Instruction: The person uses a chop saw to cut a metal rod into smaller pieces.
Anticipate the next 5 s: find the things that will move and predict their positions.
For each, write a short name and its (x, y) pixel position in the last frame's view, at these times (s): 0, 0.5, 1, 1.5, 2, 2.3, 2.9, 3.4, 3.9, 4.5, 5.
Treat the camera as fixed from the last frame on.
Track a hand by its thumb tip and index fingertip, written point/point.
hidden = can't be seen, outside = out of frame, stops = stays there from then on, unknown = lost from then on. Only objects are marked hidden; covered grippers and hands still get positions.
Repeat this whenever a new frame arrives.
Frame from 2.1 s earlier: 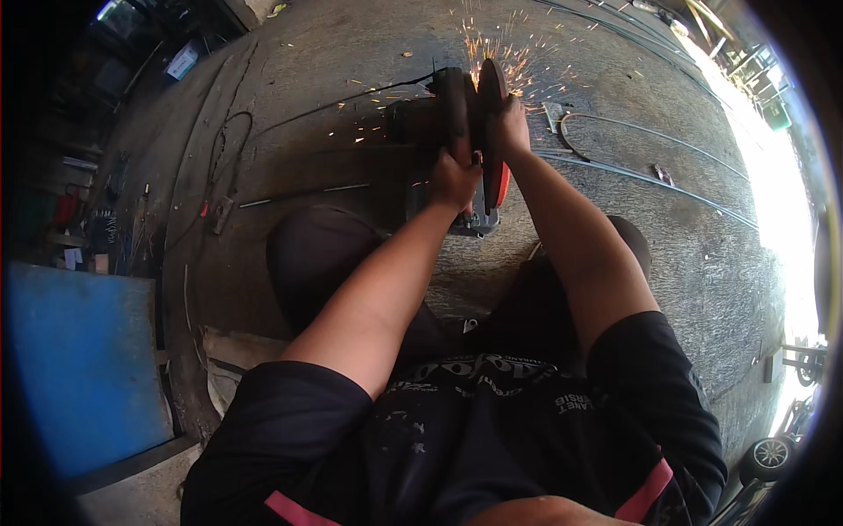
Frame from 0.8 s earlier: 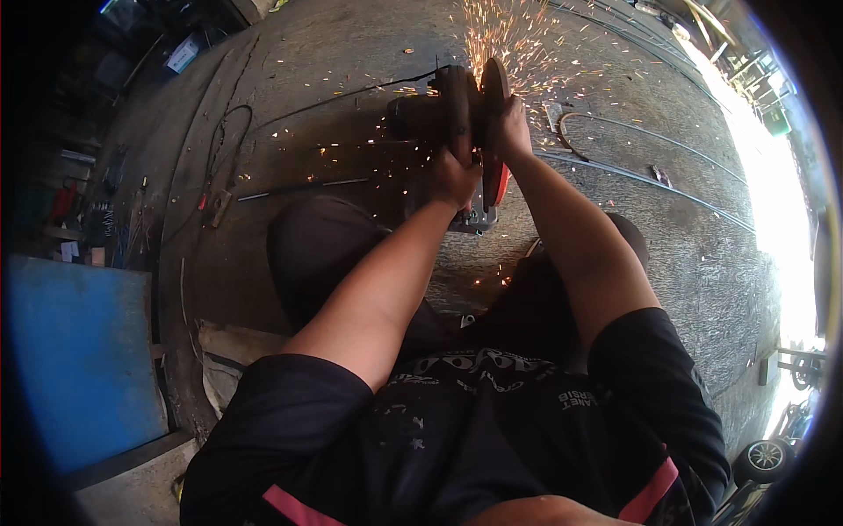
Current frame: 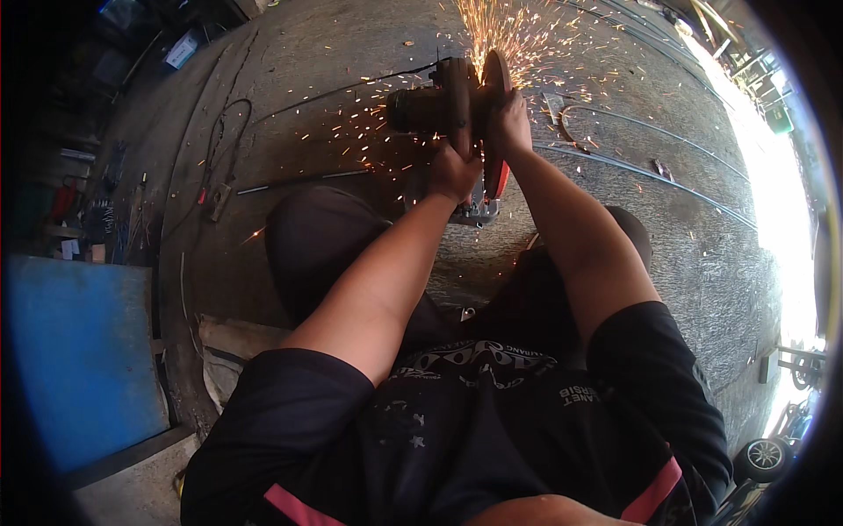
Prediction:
red chop saw head: (469, 112) (469, 112) (471, 118) (472, 115) (475, 86) (485, 55) (480, 38) (478, 45) stops
left hand: (478, 157)/(457, 143) (477, 160)/(457, 147) (477, 171)/(460, 151) (475, 177)/(456, 160) (484, 96)/(470, 101) (488, 11)/(483, 20) outside (447, 209)/(445, 208) (456, 239)/(458, 237) (446, 211)/(434, 224) (448, 205)/(430, 213)
right hand: (501, 102)/(510, 95) (498, 107)/(513, 95) (502, 113)/(511, 105) (498, 120)/(513, 107) (507, 64)/(517, 57) (509, 48)/(522, 35) (504, 6)/(510, 2) (460, 212)/(464, 207) (477, 237)/(473, 232) (502, 233)/(505, 236) (486, 235)/(480, 230)

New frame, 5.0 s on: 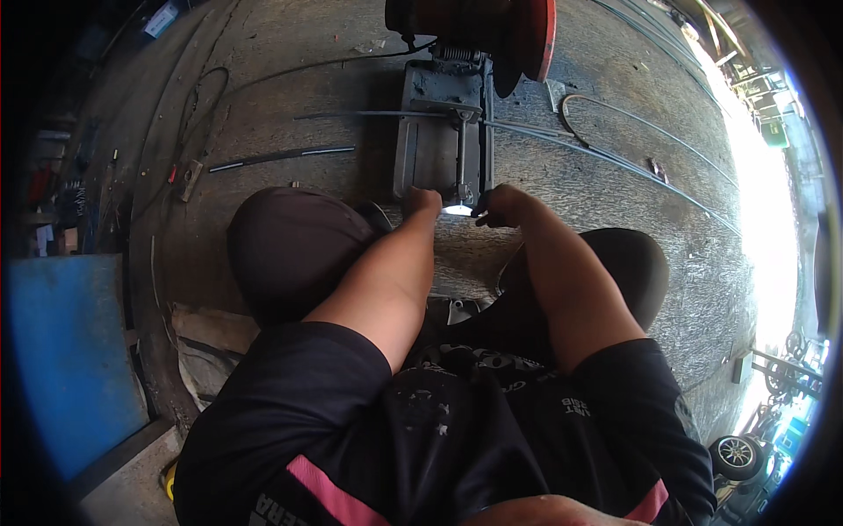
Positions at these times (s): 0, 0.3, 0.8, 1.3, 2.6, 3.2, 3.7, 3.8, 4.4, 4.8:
left hand: (437, 189)/(417, 196) (461, 195)/(429, 196) (448, 189)/(416, 189) (423, 197)/(404, 193) (448, 188)/(419, 191) (456, 196)/(429, 195) (434, 195)/(409, 183) (453, 198)/(424, 185) (453, 191)/(427, 189) (447, 188)/(420, 191)
right hand: (477, 224)/(470, 218) (484, 230)/(484, 233) (488, 225)/(488, 227) (472, 227)/(466, 226) (489, 230)/(480, 229) (480, 231)/(481, 231) (497, 234)/(497, 229) (491, 236)/(491, 233) (490, 228)/(488, 227) (480, 206)/(473, 201)

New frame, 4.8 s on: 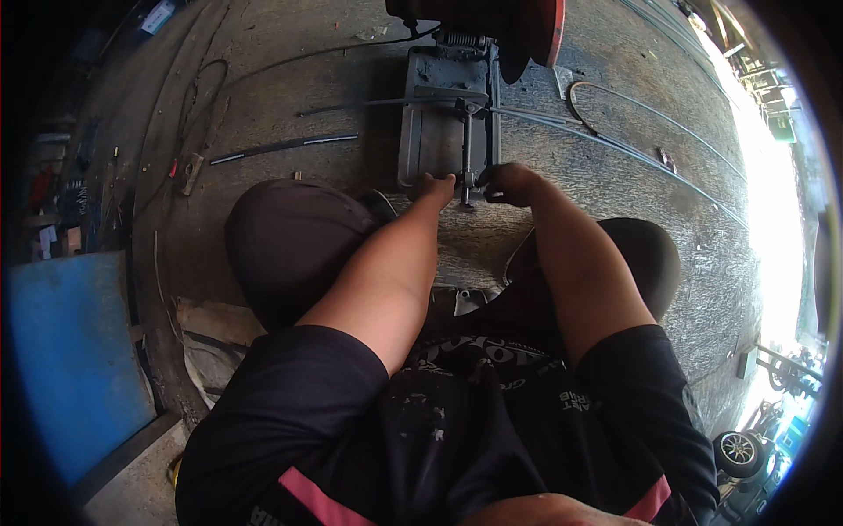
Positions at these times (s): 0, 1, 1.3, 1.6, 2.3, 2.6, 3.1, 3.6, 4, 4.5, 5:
left hand: (453, 176)/(426, 179) (453, 178)/(428, 179) (454, 178)/(428, 180) (452, 179)/(428, 180) (450, 179)/(425, 178) (451, 179)/(427, 178) (428, 185)/(416, 169) (439, 186)/(417, 170) (440, 189)/(420, 175) (409, 143)/(407, 146) (374, 107)/(380, 110)
right hand: (487, 194)/(480, 189) (504, 218)/(501, 215) (478, 208)/(466, 202) (501, 216)/(500, 218) (490, 214)/(486, 210) (487, 221)/(489, 221) (497, 211)/(493, 213) (477, 190)/(468, 191) (483, 208)/(474, 208) (428, 149)/(420, 146) (396, 120)/(394, 119)

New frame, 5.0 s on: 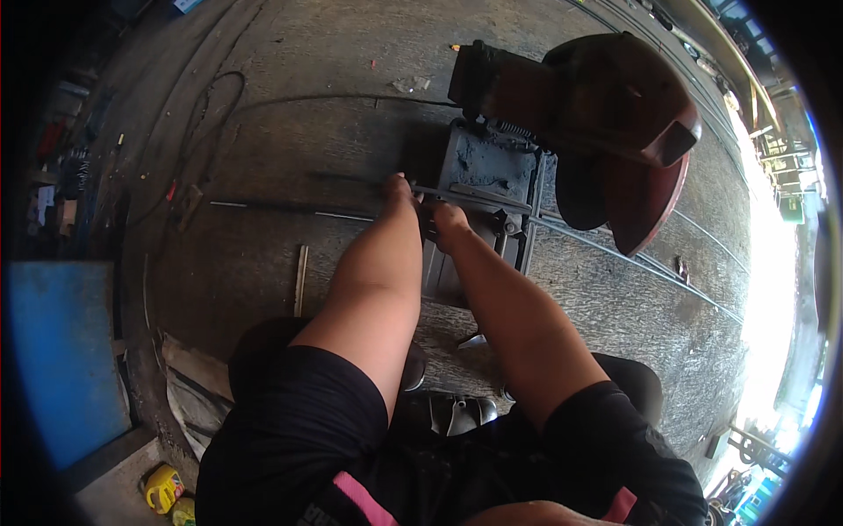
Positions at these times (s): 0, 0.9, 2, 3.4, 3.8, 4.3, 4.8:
red chop saw head: (609, 116) (609, 116) (609, 116) (592, 140) (585, 160) stops
short metal rod: (421, 188) (391, 167) (711, 213) (567, 307) (554, 317) (549, 315) (542, 308)
left hand: (398, 173)/(404, 175) (370, 149)/(378, 147) (657, 237)/(676, 209) (633, 92)/(574, 32) (615, 113)/(581, 105) (608, 107)/(588, 98) (614, 103)/(589, 97)
right hand: (423, 208)/(420, 202) (418, 184)/(421, 174) (688, 259)/(645, 198) (569, 254)/(557, 258) (544, 276)/(535, 279) (540, 274)/(525, 279) (526, 273)/(510, 280)

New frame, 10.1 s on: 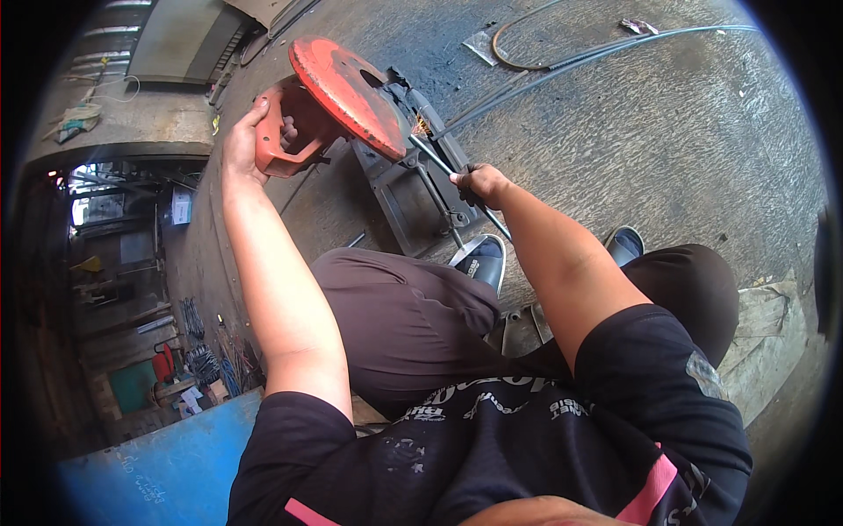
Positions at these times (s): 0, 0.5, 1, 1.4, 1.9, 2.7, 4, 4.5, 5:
short metal rod: (466, 185) (466, 186) (466, 185) (465, 184) (487, 63) (465, 99) stops
right hand: (449, 177)/(457, 184) (451, 174)/(451, 186) (450, 174)/(455, 183) (449, 172)/(450, 185) (480, 63)/(490, 74) (460, 96)/(466, 99) (460, 104)/(463, 104) stops

